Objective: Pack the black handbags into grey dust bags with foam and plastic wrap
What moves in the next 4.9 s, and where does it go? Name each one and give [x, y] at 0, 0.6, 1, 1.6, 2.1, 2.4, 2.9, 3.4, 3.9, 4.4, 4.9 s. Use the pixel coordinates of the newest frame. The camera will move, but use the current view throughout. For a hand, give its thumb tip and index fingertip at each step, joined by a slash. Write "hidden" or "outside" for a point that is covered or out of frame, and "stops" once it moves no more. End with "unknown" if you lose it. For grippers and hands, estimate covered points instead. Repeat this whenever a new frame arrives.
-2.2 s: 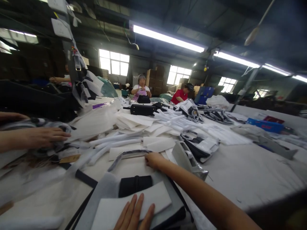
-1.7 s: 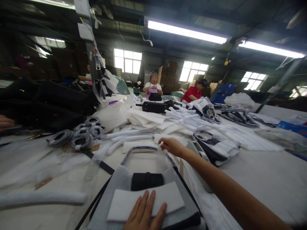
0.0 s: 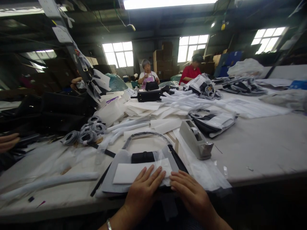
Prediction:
translucent plastic wrap strip: [166, 172] [165, 171] [163, 170] [167, 174] [165, 173] [166, 175] [167, 187] [162, 172] [162, 168] [159, 165] [161, 170]
right hand: [177, 188]/[171, 184] [158, 154]/[158, 155] [167, 161]/[161, 154] [161, 154]/[156, 153] [183, 214]/[173, 206] [173, 207]/[168, 208] [186, 229]/[178, 227] [176, 188]/[170, 190] [173, 184]/[168, 182] [174, 187]/[168, 185] [184, 212]/[178, 215]

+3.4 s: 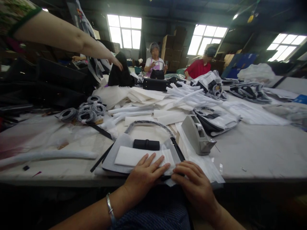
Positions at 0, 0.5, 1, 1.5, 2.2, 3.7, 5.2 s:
translucent plastic wrap strip: [168, 161] [167, 158] [164, 155] [166, 159] stops
left hand: [161, 177]/[170, 165] [161, 176]/[168, 165] [162, 176]/[167, 166] [160, 174]/[168, 166] [160, 171]/[165, 165] [154, 174]/[167, 167] [150, 175]/[168, 167]
right hand: [179, 178]/[173, 178] [175, 173]/[170, 170] [177, 176]/[170, 174] [185, 200]/[177, 201] [169, 161]/[170, 163] [205, 128]/[203, 135] [214, 150]/[214, 151]

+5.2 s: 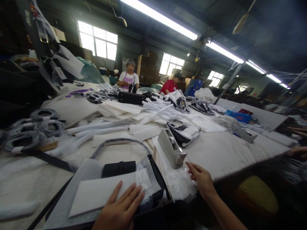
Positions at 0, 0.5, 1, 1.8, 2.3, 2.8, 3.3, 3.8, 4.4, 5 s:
piece of clear tape: [188, 160] [152, 197] [144, 187] [143, 183] [142, 174] [143, 181] [142, 182] hidden hidden hidden
left hand: [125, 212]/[146, 193] [123, 224]/[146, 192] [134, 213]/[144, 190] [138, 203]/[141, 192] [138, 199]/[141, 194] [130, 201]/[142, 192] [125, 212]/[143, 192] [124, 219]/[144, 191] [123, 227]/[144, 191] outside/[98, 197]
right hand: [186, 162]/[186, 163] [154, 204]/[155, 203] [146, 192]/[149, 190] [140, 182]/[143, 171] [139, 166]/[140, 161] [144, 189]/[128, 158] [141, 182]/[131, 153] [142, 180]/[133, 159] [140, 183]/[135, 168] [150, 194]/[135, 187]

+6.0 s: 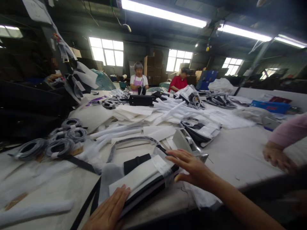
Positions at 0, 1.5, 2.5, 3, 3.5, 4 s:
black handbag with grey wrap and white foam pad: [142, 174] [135, 167] [135, 170] [141, 175] [147, 180] [149, 182]
translucent plastic wrap strip: [163, 167] [159, 153] [156, 157] [164, 164] [173, 171] [173, 172]
translucent plastic wrap strip: hidden hidden [121, 160] [121, 156] [114, 158] [126, 205]
left hand: [112, 213]/[128, 192] [111, 203]/[120, 175] [126, 197]/[134, 185] unknown
right hand: [175, 174]/[168, 160] [126, 226]/[121, 195] [119, 154]/[120, 150] [116, 147]/[118, 144] [107, 136]/[109, 135] outside

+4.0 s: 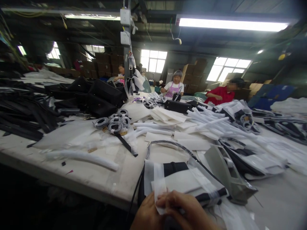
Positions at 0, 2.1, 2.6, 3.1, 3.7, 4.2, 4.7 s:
black handbag with grey wrap and white foam pad: [179, 179] [180, 177] [180, 176] [178, 176] [175, 176] [172, 174] [172, 174]
translucent plastic wrap strip: [206, 183] [206, 182] [205, 183] [203, 181] [199, 182] [194, 178] [193, 177]
translucent plastic wrap strip: [160, 185] hidden [167, 217] [167, 212] [162, 184] [161, 185] [160, 186]
left hand: [173, 215]/[174, 200] [162, 205]/[170, 194] [163, 207]/[169, 192] [162, 202]/[170, 192] [160, 201]/[166, 192] [157, 198]/[164, 192] [157, 200]/[165, 191]

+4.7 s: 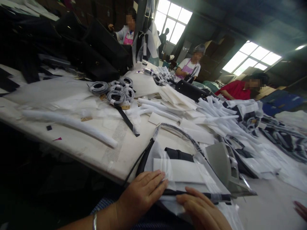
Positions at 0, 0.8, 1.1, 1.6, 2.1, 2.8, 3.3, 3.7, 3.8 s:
translucent plastic wrap strip: [167, 180] [165, 175] [164, 172] [166, 173] [167, 173] [166, 171] [167, 170] [167, 172] [165, 172]
piece of clear tape: hidden hidden hidden hidden hidden [261, 204] [256, 207] outside hidden
left hand: [160, 191]/[169, 183] [156, 195]/[164, 187] [157, 195]/[167, 185] [151, 196]/[167, 186] [151, 192]/[167, 187] [153, 194]/[166, 186] [152, 195]/[167, 187] [150, 195]/[168, 186] [150, 196]/[168, 186]
right hand: [188, 202]/[180, 201] [169, 171]/[168, 173] [169, 171]/[169, 171] [175, 170]/[172, 164] [253, 179]/[246, 181] [278, 215]/[270, 210] [258, 215]/[256, 213] outside outside

